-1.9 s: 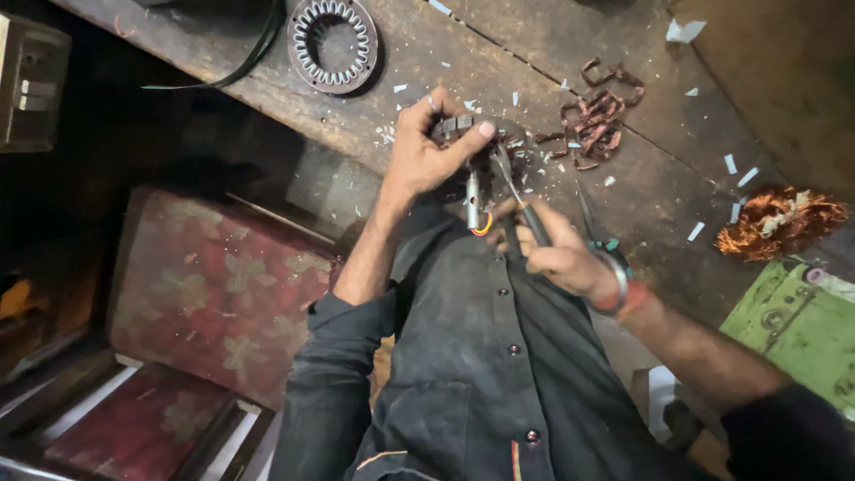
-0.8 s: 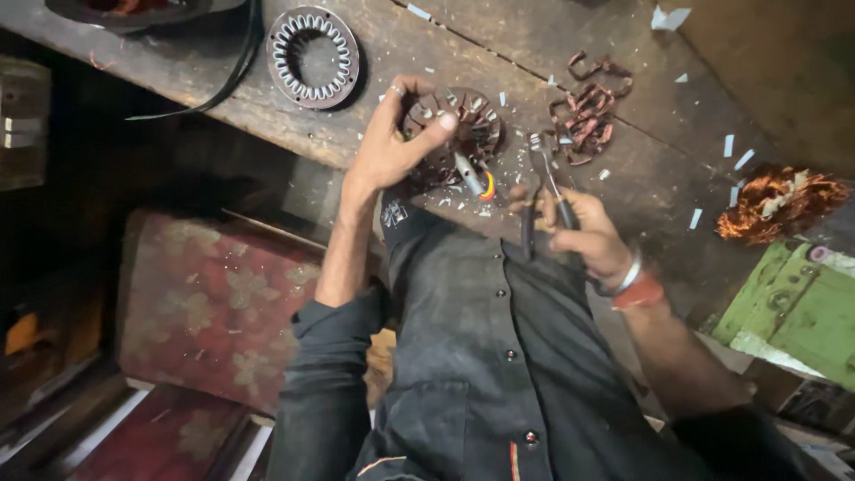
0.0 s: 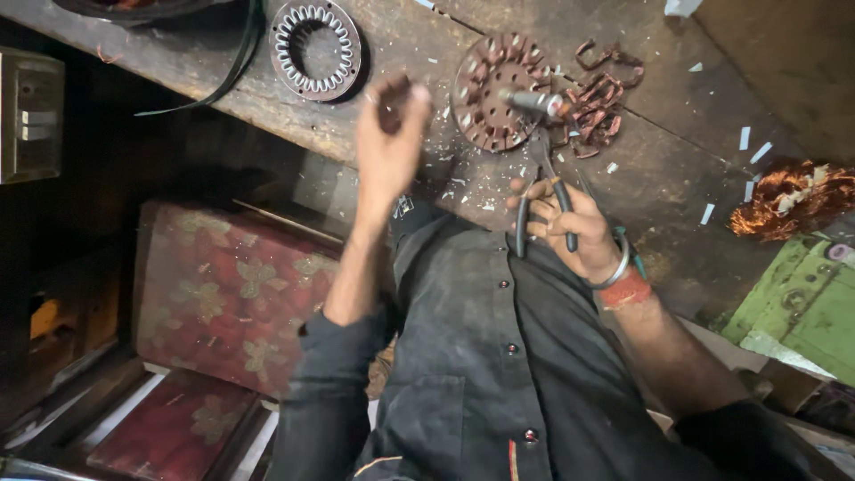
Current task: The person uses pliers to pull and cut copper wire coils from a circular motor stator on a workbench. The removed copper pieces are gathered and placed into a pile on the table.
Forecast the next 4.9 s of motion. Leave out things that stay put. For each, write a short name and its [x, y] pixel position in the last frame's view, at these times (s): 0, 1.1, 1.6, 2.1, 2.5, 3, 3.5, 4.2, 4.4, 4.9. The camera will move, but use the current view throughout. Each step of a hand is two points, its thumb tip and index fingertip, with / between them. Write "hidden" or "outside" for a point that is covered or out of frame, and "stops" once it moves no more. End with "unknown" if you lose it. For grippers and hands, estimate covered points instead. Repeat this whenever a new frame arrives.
round motor stator with shaft: [501, 94] [489, 125] [495, 138] [486, 136] [484, 132] [510, 121] [513, 114] [527, 114] stops
black-handled cutting pliers: [545, 184] [547, 193] [542, 175] [533, 182] [535, 185] [528, 170] [602, 143] [567, 129] stops
red and yellow lead wires: [562, 108] [480, 202] [491, 209] [478, 212] [479, 207] [497, 189] [511, 189] [500, 197] [499, 193] [498, 187]
left hand: [419, 98]/[404, 80] [489, 115]/[498, 84] [494, 130]/[506, 95] [495, 128]/[505, 102] [502, 123]/[508, 90] [506, 90]/[512, 79] [505, 111]/[506, 71] [512, 124]/[508, 58] [499, 120]/[495, 74] [460, 131]/[476, 83]
right hand: [554, 230]/[532, 195] [583, 261]/[552, 227] [592, 228]/[525, 186] [560, 257]/[527, 244] [553, 245]/[533, 196] [530, 226]/[505, 203] [583, 203]/[591, 155] [506, 159]/[528, 152] [503, 153]/[525, 144] [509, 152]/[521, 150]

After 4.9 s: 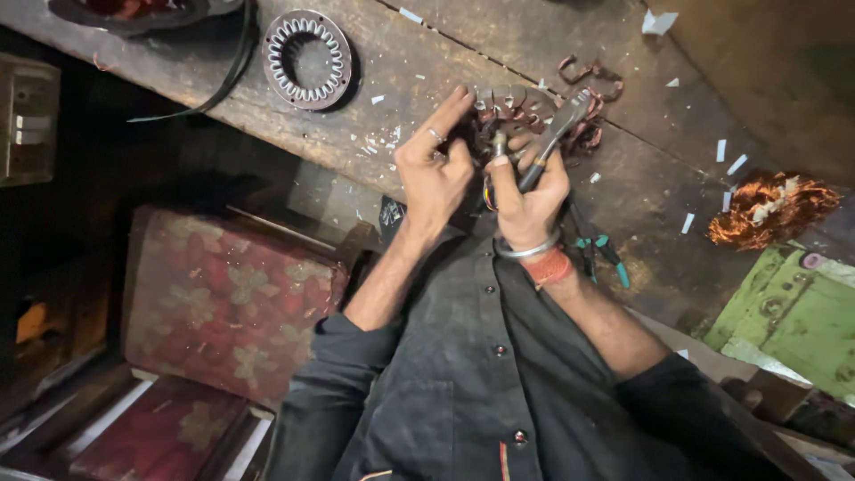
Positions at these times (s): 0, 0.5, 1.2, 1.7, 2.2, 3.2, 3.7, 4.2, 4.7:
round motor stator with shaft: [510, 126] [503, 123] [512, 121] [507, 117] [514, 127] [518, 126] [533, 119] stops
black-handled cutting pliers: [552, 139] [559, 139] [552, 148] [546, 146] [558, 152] [578, 144] [592, 144] [587, 149] [590, 156]
red and yellow lead wires: [489, 196] [499, 190] [491, 188] [491, 187] [489, 208] [501, 204] [512, 184] [515, 182] [513, 189]
left hand: [451, 141]/[467, 96] [501, 146]/[485, 120] [497, 131]/[476, 105] [505, 127]/[484, 113] [501, 150]/[496, 125] [529, 162]/[480, 175] [498, 139]/[482, 116] [499, 167]/[509, 141] [512, 161]/[515, 129]
right hand: [499, 163]/[511, 160] [513, 154]/[519, 144] [513, 154]/[519, 142] [508, 165]/[518, 152] [496, 173]/[518, 152] [523, 162]/[536, 149] [534, 154]/[552, 151] stops

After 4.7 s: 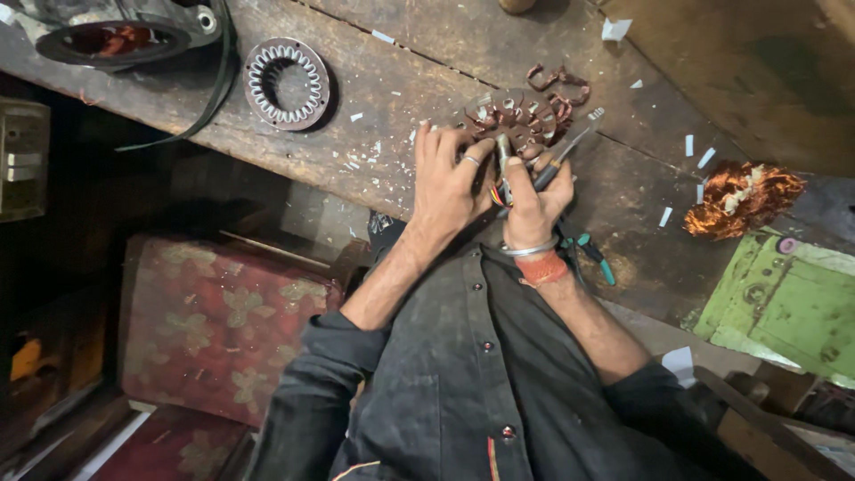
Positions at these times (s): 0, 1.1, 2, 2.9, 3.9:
round motor stator with shaft: [509, 128] [495, 146] [487, 142] [472, 180] [483, 196]
black-handled cutting pliers: [560, 155] [562, 157] [632, 189] [636, 194] [636, 194]
red and yellow lead wires: [497, 195] [493, 206] [517, 142] [507, 197] [485, 250]
left hand: [494, 168]/[494, 138] [464, 190]/[455, 160] [475, 157]/[467, 145] [453, 189]/[465, 172] [455, 206]/[464, 193]
right hand: [513, 158]/[531, 154] [513, 164]/[531, 157] [614, 201]/[634, 192] [531, 206]/[527, 191] [502, 264]/[491, 259]

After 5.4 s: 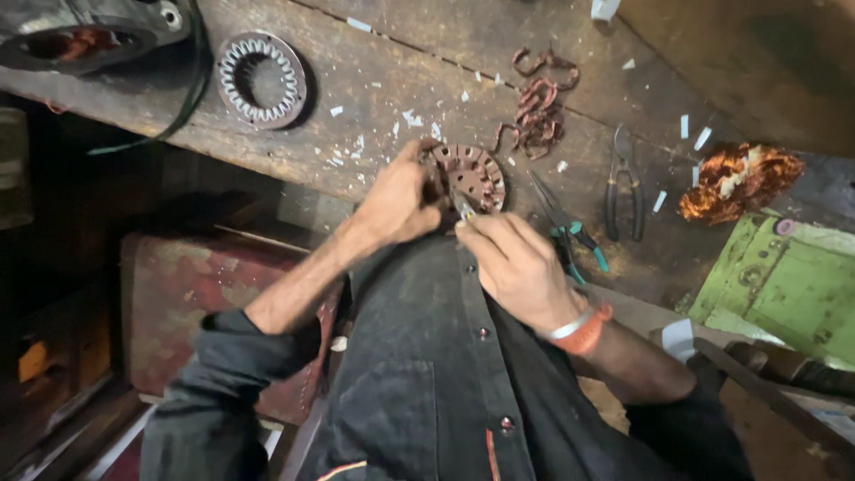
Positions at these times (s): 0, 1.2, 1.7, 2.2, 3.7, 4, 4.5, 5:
round motor stator with shaft: [464, 184] [474, 188] [476, 193] [472, 189] [478, 181] [481, 157] [483, 168] [482, 188]
teal-handled long-nose pliers: [565, 228] [565, 228] [565, 228] [565, 228] [561, 193] [550, 206] [544, 219] [560, 208]
red and yellow lead wires: [466, 222] [486, 240] [492, 247] [481, 252] hidden [492, 174] [495, 227] [508, 199]
left hand: [439, 205]/[439, 188] [446, 212]/[452, 197] [449, 214]/[444, 191] [444, 207]/[455, 189] [493, 154]/[496, 131] [518, 211]/[459, 111] [509, 213]/[470, 121] [506, 202]/[472, 128]
right hand: [485, 249]/[466, 228] [503, 266]/[488, 245] [503, 260]/[493, 248] [608, 211]/[635, 196] [608, 219]/[596, 217] [583, 236]/[572, 237] [552, 239]/[542, 199] [568, 236]/[544, 192]

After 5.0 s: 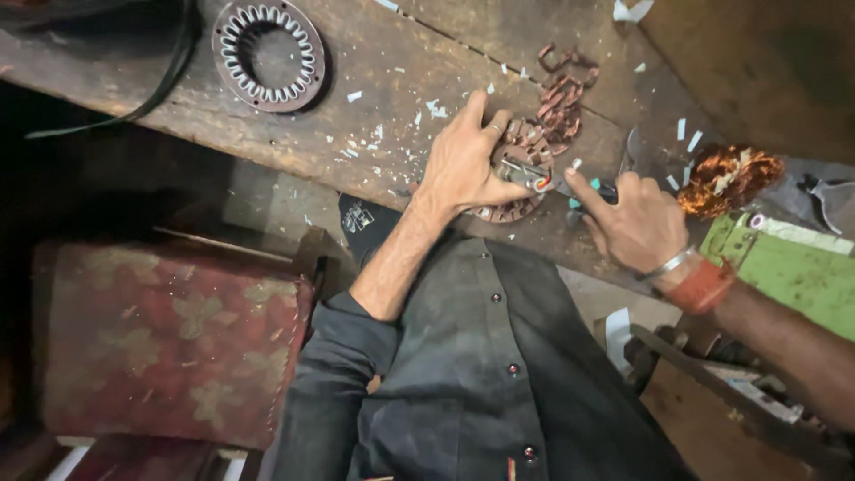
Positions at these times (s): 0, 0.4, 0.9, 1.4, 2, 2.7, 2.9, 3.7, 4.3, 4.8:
round motor stator with shaft: [514, 171] [510, 163] [522, 152] [528, 159] [529, 169] [533, 171] [530, 173] [528, 174] [528, 178] [522, 171]
teal-handled long-nose pliers: [581, 192] [576, 199] [549, 209] [578, 208] [576, 201] [600, 211] [596, 213] [584, 199] [590, 194] [583, 197]
red and yellow lead wires: [542, 183] [538, 196] [525, 211] [523, 217] [533, 221] [527, 223] [521, 226] [543, 174] [554, 184] [525, 218]
left hand: [539, 186]/[507, 107] [538, 191]/[511, 109] [542, 190]/[517, 109] [540, 196]/[527, 112] [539, 208]/[546, 123] [537, 204]/[547, 123] [532, 205]/[547, 128] [553, 186]/[546, 112] [530, 190]/[544, 120] [543, 204]/[545, 131]
right hand: [587, 220]/[569, 177] [587, 226]/[577, 171] [555, 246]/[549, 224] [609, 247]/[588, 225] [626, 237]/[594, 213] [639, 250]/[616, 222] [638, 249]/[610, 219] [595, 225]/[583, 198] [601, 226]/[616, 191] [609, 235]/[599, 193]

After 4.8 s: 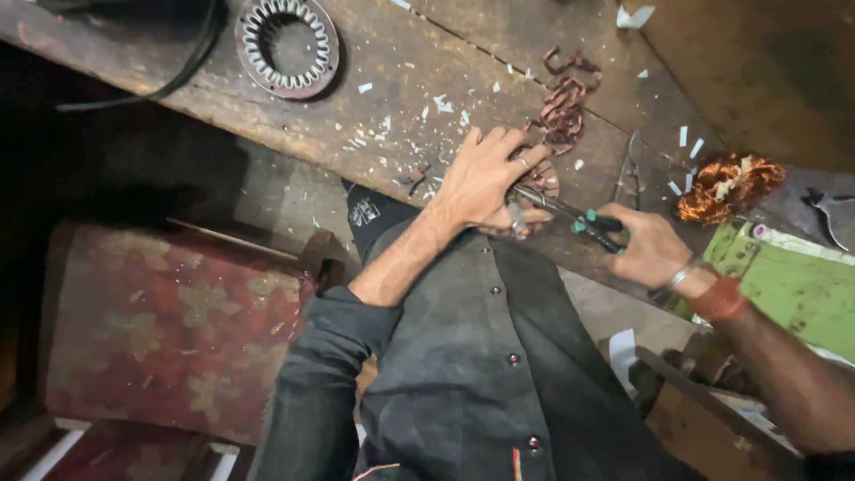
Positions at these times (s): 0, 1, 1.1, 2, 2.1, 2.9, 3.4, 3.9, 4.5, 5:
round motor stator with shaft: [521, 187] [521, 196] [522, 194] [520, 199] [521, 198] [513, 207] [534, 186] [508, 204] [500, 191] [511, 196]
teal-handled long-nose pliers: [581, 219] [563, 239] [560, 240] [562, 255] [564, 251] [564, 264] [613, 207] [553, 167] [587, 192] [599, 234]
red and yellow lead wires: [521, 232] [501, 242] [498, 241] [500, 247] [500, 248] [493, 254] [514, 233] [515, 255] [425, 36] [422, 21]
left hand: [540, 220]/[546, 150] [534, 244]/[540, 150] [541, 237]/[543, 149] [542, 220]/[536, 147] [542, 228]/[537, 156] [536, 247]/[525, 145] [510, 247]/[519, 227] [524, 276]/[544, 257] [467, 147]/[464, 83] [514, 192]/[520, 154]
right hand: [607, 260]/[598, 218] [603, 274]/[579, 260] [580, 267]/[578, 259] [582, 300]/[563, 266] [574, 284]/[590, 235] [581, 279]/[576, 279] [612, 260]/[590, 214] [521, 194]/[543, 192] [568, 218]/[573, 213] [592, 254]/[611, 254]

